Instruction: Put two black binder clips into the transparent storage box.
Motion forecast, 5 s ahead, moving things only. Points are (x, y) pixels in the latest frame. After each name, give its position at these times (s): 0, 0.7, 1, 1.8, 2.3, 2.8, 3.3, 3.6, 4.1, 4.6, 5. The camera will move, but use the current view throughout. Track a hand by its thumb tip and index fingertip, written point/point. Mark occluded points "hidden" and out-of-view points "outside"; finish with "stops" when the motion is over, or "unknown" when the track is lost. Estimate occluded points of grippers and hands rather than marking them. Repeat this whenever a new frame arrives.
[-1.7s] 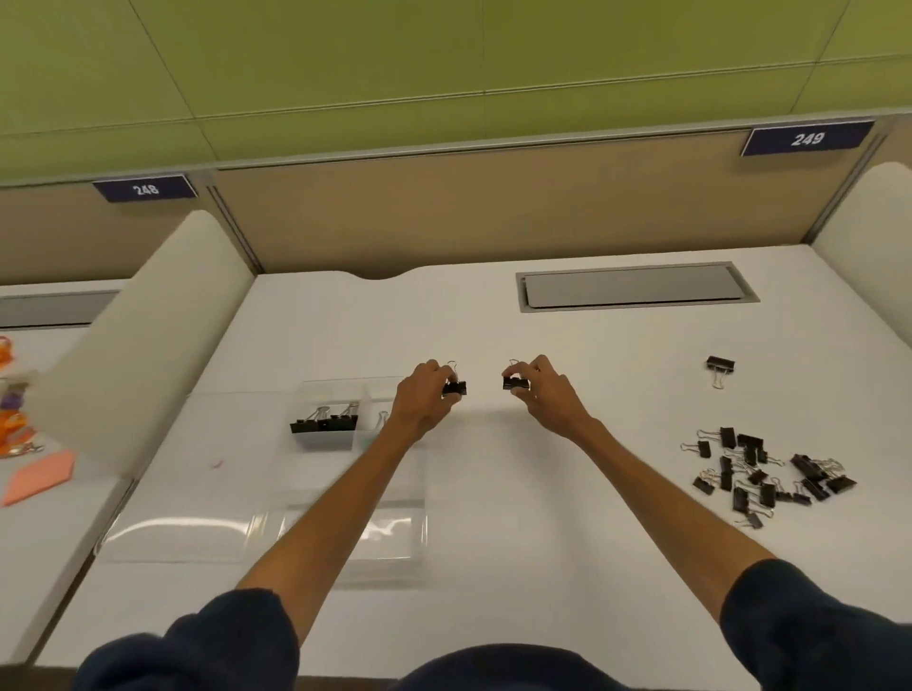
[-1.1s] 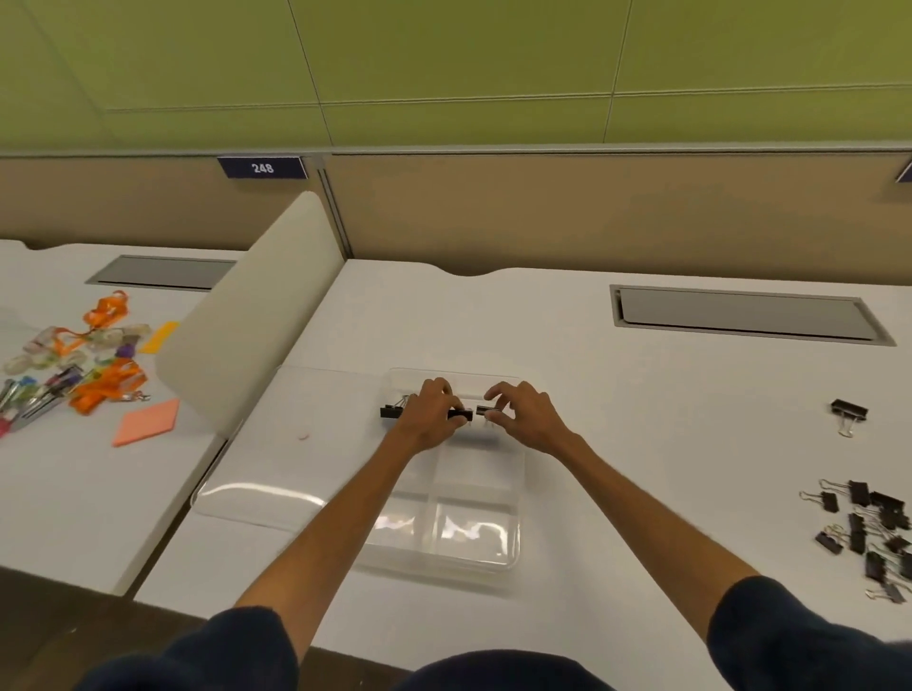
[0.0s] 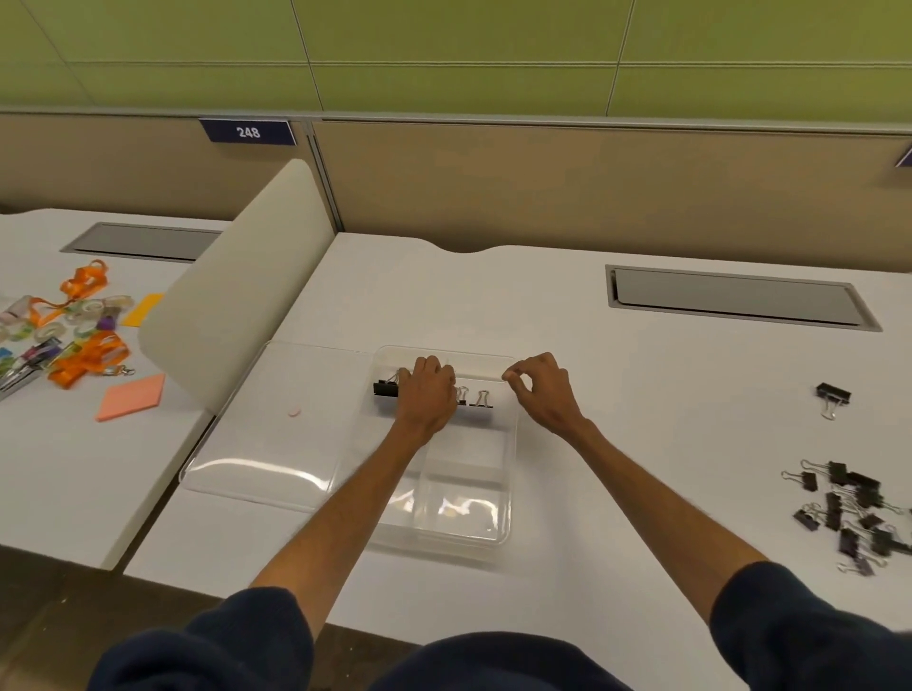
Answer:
black binder clip: (834, 395) (834, 395) (834, 395) (834, 395) (844, 395) (825, 440) (829, 446) (824, 434) (768, 403) (641, 364) (539, 358)
black binder clip: outside outside outside outside outside outside outside outside (839, 417) (698, 370) (592, 357)
left hand: (446, 383)/(446, 382) (575, 378)/(574, 371) (645, 390)/(647, 381) (801, 422)/(809, 407) (824, 412)/(858, 407) (848, 420)/(806, 402) (833, 452)/(838, 443) (831, 436)/(834, 426) (764, 404)/(772, 393) (639, 366)/(641, 358) (542, 360)/(542, 350)
right hand: (511, 374)/(505, 382) (649, 379)/(641, 372) (740, 399)/(728, 390) (904, 487)/(899, 468) outside (889, 478)/(894, 459) (906, 488)/(900, 471) (898, 470)/(893, 454) (842, 434)/(828, 404) (697, 382)/(691, 360) (592, 366)/(584, 346)

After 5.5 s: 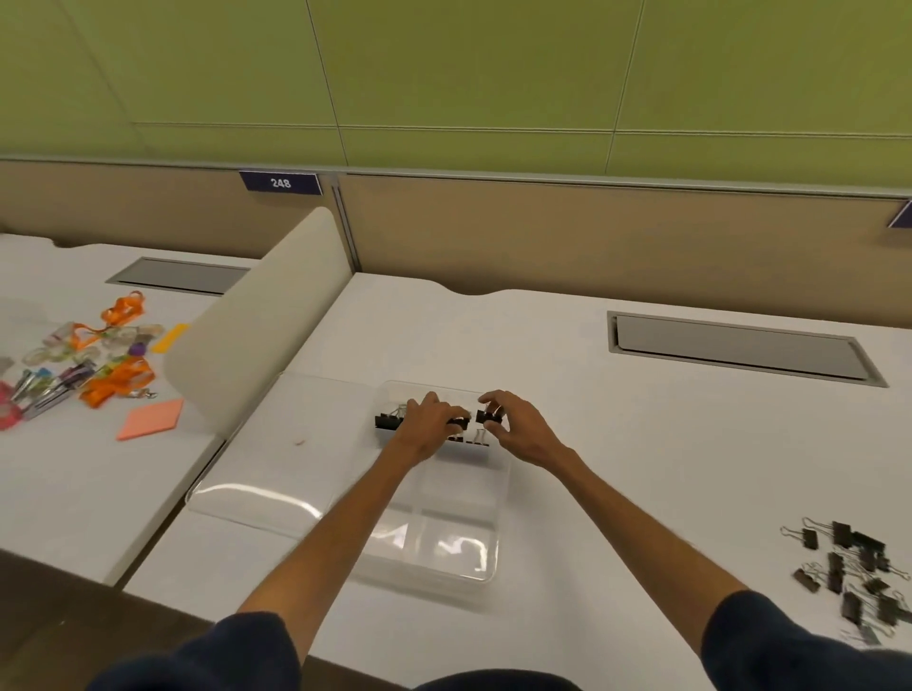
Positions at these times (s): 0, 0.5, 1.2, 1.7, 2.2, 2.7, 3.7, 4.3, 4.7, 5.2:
black binder clip: (487, 416) (479, 426) (477, 436) stops
black binder clip: (841, 534) (841, 534) (841, 534) (841, 534) (841, 534) (841, 534) (838, 527) (840, 517) (848, 511) (814, 498)
black binder clip: (868, 541) (868, 541) (868, 541) (868, 541) (868, 541) (876, 539) (893, 534) (902, 529) (892, 532) (867, 502)
left hand: (459, 421)/(467, 411) (451, 424)/(459, 423) (447, 430)/(462, 426) (472, 421)/(489, 407) (608, 445)/(611, 436) (742, 492)/(733, 480) (825, 508)/(834, 509) (838, 515)/(838, 506) (831, 505)/(842, 503) (800, 500)/(808, 493)
right hand: (487, 425)/(481, 405) (482, 431)/(477, 411) (488, 435)/(469, 419) (548, 427)/(526, 411) (706, 478)/(688, 457) (875, 545)/(852, 524) outside/(902, 538) outside/(907, 527) (902, 544)/(885, 524) (871, 512)/(853, 492)

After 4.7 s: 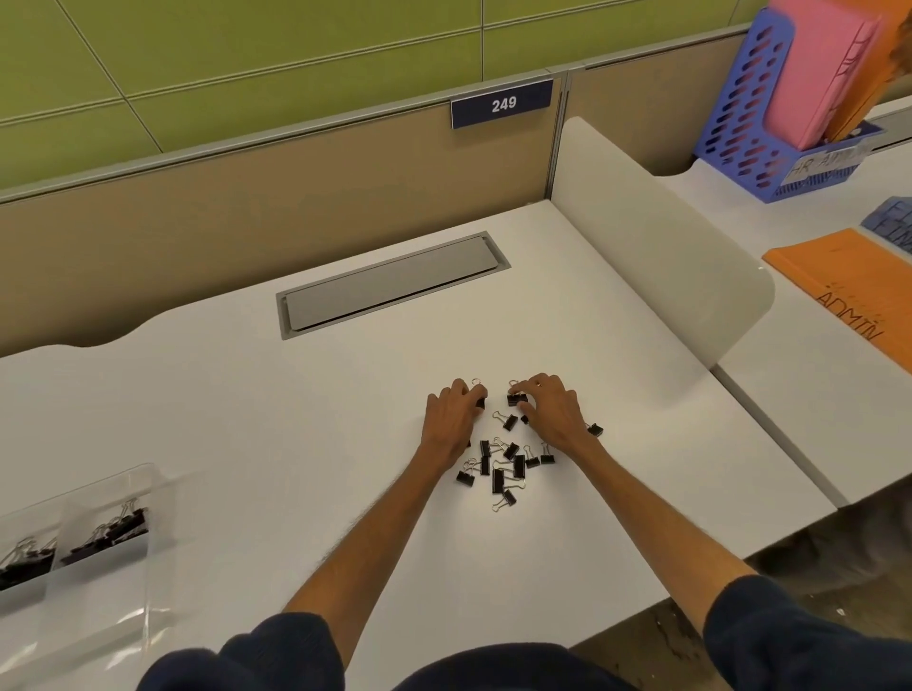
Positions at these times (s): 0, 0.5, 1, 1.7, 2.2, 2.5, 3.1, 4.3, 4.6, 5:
black binder clip: (480, 400) (449, 407) (338, 434) (107, 528) outside outside hidden outside stops
black binder clip: (516, 398) (487, 387) (376, 414) (143, 508) (8, 624) outside hidden (18, 659) stops
left hand: (469, 402)/(478, 395) (442, 414)/(446, 404) (335, 448)/(334, 435) (93, 548)/(97, 528) outside outside outside outside outside/(4, 596) (135, 526)/(148, 518)
right hand: (524, 403)/(514, 392) (494, 392)/(480, 382) (383, 421)/(364, 412) (147, 512)/(131, 493) (2, 634)/outside outside outside/(16, 655) (7, 611)/outside (105, 546)/(88, 550) (249, 489)/(235, 484)

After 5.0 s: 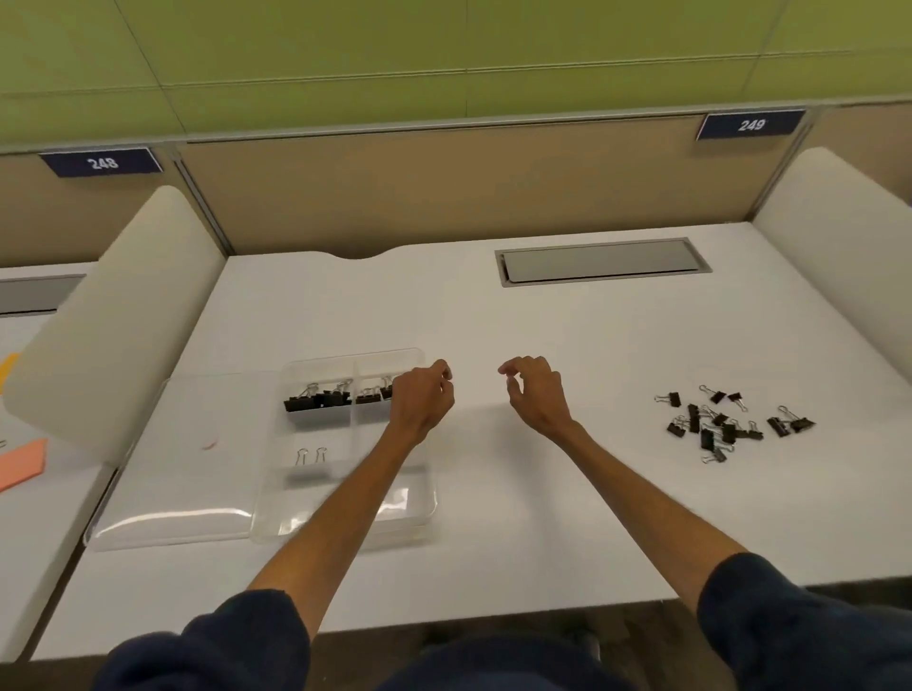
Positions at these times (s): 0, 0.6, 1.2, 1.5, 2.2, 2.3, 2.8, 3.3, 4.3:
black binder clip: (801, 425) (801, 425) (801, 425) (801, 425) (801, 425) (801, 425) (801, 425) (814, 430) (842, 443)
left hand: (438, 380)/(443, 379) (606, 393)/(599, 380) (676, 410)/(698, 400) (671, 419)/(701, 403) (686, 404)/(679, 391) (670, 401)/(675, 395) (643, 403)/(665, 378) (706, 408)/(710, 394) (772, 428)/(803, 416)
right hand: (516, 381)/(504, 374) (672, 402)/(659, 391) (734, 423)/(724, 414) (733, 422)/(722, 417) (753, 408)/(728, 389) (752, 414)/(720, 390) (742, 407)/(711, 388) (799, 423)/(787, 399) (861, 455)/(850, 446)

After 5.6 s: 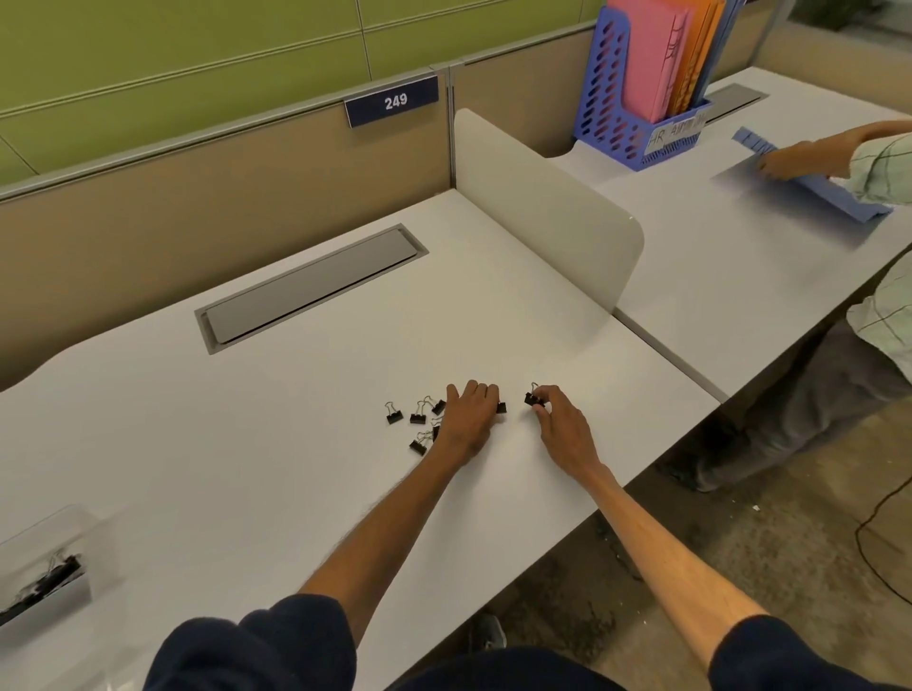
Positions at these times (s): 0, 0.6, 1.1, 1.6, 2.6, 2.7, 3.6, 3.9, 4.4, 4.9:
black binder clip: (500, 407) (397, 402) (224, 456) (24, 599) outside stops
black binder clip: (534, 398) (430, 397) (260, 443) (47, 581) outside outside hidden hidden hidden hidden
left hand: (477, 420)/(482, 411) (376, 417)/(389, 401) (195, 475)/(212, 456) outside/(9, 596) outside outside outside (18, 589)/(27, 579) (228, 501)/(227, 497) (373, 468)/(369, 450)
right hand: (538, 408)/(534, 400) (437, 402)/(425, 391) (275, 450)/(257, 440) (68, 581)/(65, 565) outside outside outside (114, 534)/(108, 543) (300, 467)/(294, 470) (443, 436)/(432, 428)

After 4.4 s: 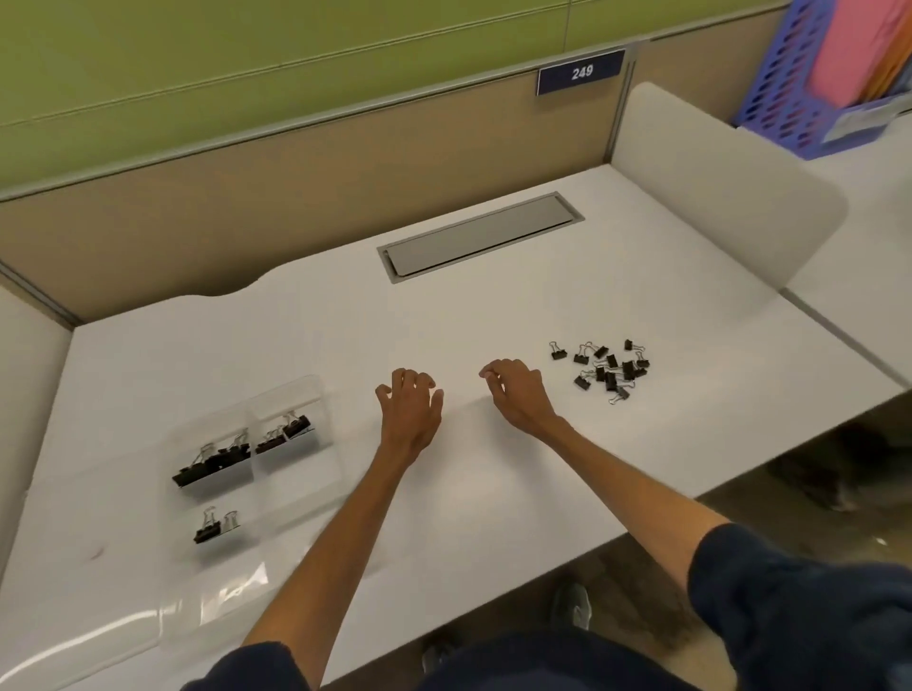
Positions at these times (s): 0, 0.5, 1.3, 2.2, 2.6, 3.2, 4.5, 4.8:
black binder clip: hidden hidden (610, 385) (581, 365) (496, 358) (338, 399) (201, 533) hidden
black binder clip: hidden hidden (636, 378) (608, 355) (519, 349) (355, 388) (218, 525) (224, 514)
left hand: (434, 391)/(429, 390) (550, 390)/(543, 375) (597, 382)/(601, 377) (565, 374)/(574, 366) (482, 368)/(487, 358) (330, 406)/(326, 395) (168, 550)/(187, 528) (193, 525)/(202, 504)
right hand: (493, 374)/(483, 379) (614, 373)/(603, 365) (640, 383)/(643, 378) (610, 360)/(601, 348) (522, 353)/(512, 345) (355, 394)/(343, 386) (215, 522)/(221, 520) (242, 482)/(239, 487)

